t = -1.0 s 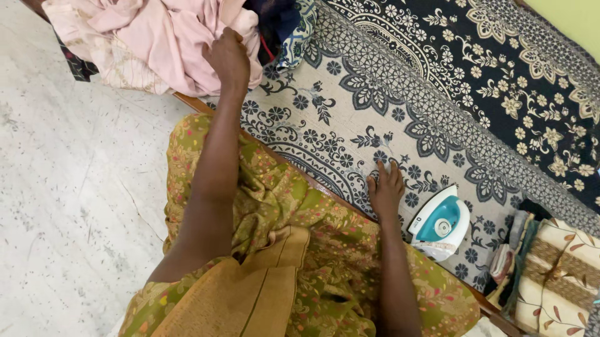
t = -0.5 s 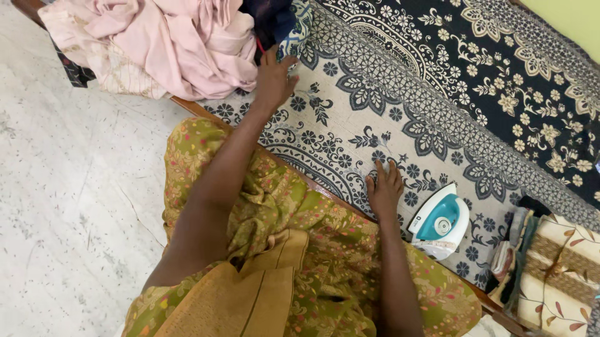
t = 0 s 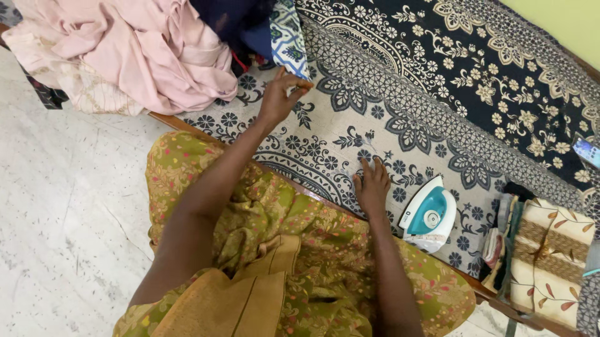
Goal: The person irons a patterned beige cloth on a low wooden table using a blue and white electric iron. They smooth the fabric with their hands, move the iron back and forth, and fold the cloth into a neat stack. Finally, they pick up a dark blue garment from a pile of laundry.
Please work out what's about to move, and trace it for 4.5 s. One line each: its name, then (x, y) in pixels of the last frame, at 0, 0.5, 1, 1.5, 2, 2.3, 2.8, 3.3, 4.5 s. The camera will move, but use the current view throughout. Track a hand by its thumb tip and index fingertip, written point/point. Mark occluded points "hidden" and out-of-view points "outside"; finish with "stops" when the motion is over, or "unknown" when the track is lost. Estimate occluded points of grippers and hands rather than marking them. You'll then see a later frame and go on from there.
blue garment with patterned white border: (277, 39) (328, 165) (323, 191) (323, 191) (325, 138) (342, 142) (360, 133) (353, 143) (467, 101)
dark navy garment with maroon border: (228, 17) (338, 135) (339, 136) (198, 43) (191, 33) (200, 39) stops
left hand: (308, 90)/(311, 89) (342, 224)/(354, 218) (325, 138)/(323, 128) (225, 42)/(193, 20) (272, 84)/(252, 50) (305, 120)/(304, 95) (341, 159)/(352, 145) (335, 181)/(328, 176) (335, 109)/(338, 99)
right hand: (355, 176)/(363, 160) (362, 176)/(369, 162) (366, 176)/(369, 163) (371, 175)/(371, 164) (331, 190)/(340, 168) (398, 169)/(396, 166) (319, 202)/(322, 189) (349, 214)/(357, 204) outside

